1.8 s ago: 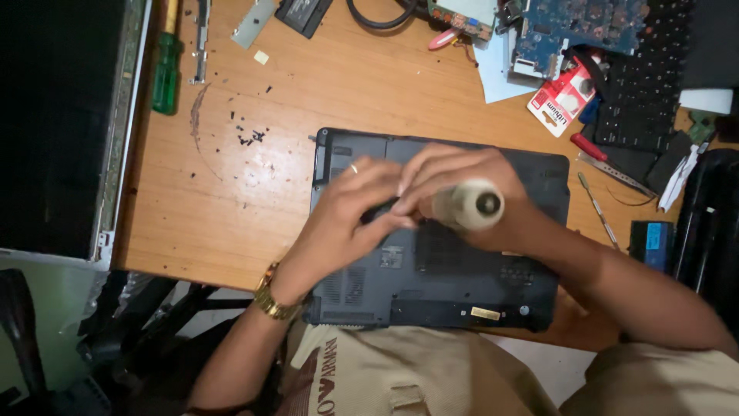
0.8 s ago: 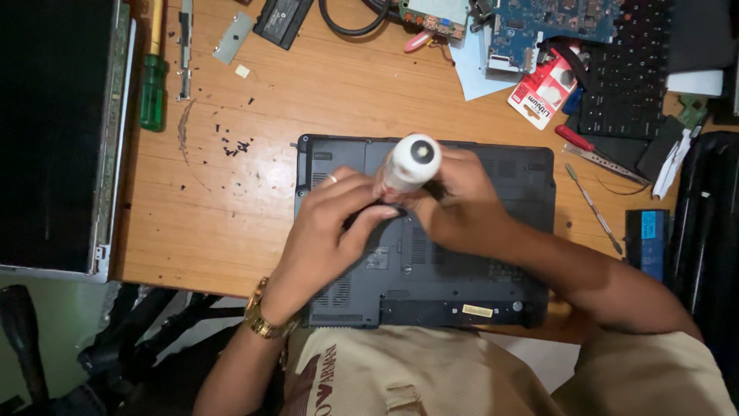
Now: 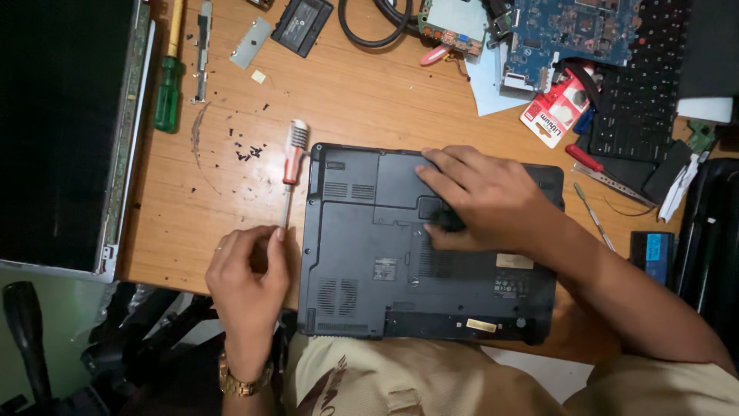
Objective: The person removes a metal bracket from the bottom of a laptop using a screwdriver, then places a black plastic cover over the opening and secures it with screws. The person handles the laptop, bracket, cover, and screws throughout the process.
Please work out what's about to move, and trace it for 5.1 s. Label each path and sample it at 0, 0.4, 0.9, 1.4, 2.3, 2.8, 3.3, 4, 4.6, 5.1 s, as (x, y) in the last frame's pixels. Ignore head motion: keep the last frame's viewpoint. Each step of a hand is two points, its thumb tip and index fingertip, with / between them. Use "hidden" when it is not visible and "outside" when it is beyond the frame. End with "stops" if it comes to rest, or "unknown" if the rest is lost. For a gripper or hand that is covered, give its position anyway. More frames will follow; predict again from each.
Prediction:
red and white screwdriver: (290, 185) (270, 169) stops
black plastic cover with metal lining: (420, 185) (422, 184) (406, 156) (451, 84) (437, 83) (432, 83) (438, 82) (463, 153) (456, 104) (436, 127)
left hand: (274, 233)/(268, 232) (357, 228)/(336, 195) (384, 226)/(378, 189) (382, 222)/(376, 179) (379, 215)/(372, 172) (381, 213)/(373, 171) (384, 216)/(376, 174) (379, 209)/(373, 170) (378, 209)/(372, 167) (379, 215)/(370, 170)
right hand: (432, 225)/(425, 168) (432, 225)/(422, 181) (444, 203)/(446, 196) (446, 145)/(453, 108) (455, 121)/(473, 67) (454, 116)/(465, 63) (489, 60)/(484, 43) (460, 128)/(442, 108) (470, 98)/(481, 75) (453, 135)/(460, 114)

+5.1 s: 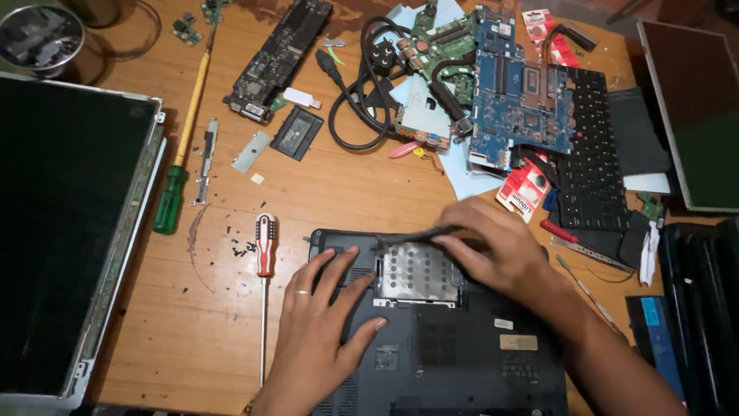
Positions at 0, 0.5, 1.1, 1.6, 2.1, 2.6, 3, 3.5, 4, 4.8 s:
black plastic cover with metal lining: (423, 237) (422, 243) (421, 277) (417, 281) (419, 281) (421, 283) (422, 285) (418, 285) (422, 288) (414, 292)
left hand: (379, 323)/(366, 278) (380, 325)/(368, 282) (388, 330)/(368, 279) (384, 322)/(378, 283) (385, 324)/(379, 285) (385, 327)/(379, 285) (383, 329)/(380, 289) (386, 327)/(382, 288) (389, 332)/(384, 291) outside/(371, 337)
right hand: (439, 242)/(441, 224) (457, 256)/(458, 244) (464, 317)/(434, 290) (456, 339)/(435, 295) (459, 338)/(448, 268) (466, 341)/(463, 271) (463, 339)/(464, 272) (457, 338)/(461, 273) (455, 334)/(460, 255) (411, 332)/(419, 256)

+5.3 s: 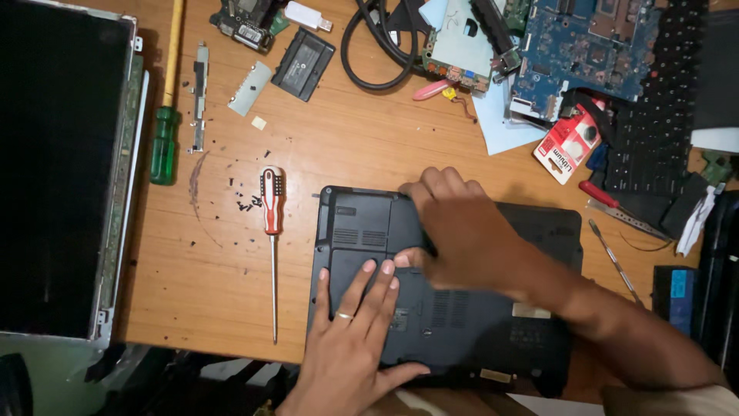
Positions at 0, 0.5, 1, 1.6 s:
left hand: (423, 370)/(389, 280) (422, 370)/(393, 283) (424, 375)/(391, 289) (274, 290)/(263, 297)
right hand: (397, 264)/(406, 192) (385, 232)/(407, 191) (414, 248)/(400, 191) (420, 244)/(424, 202)

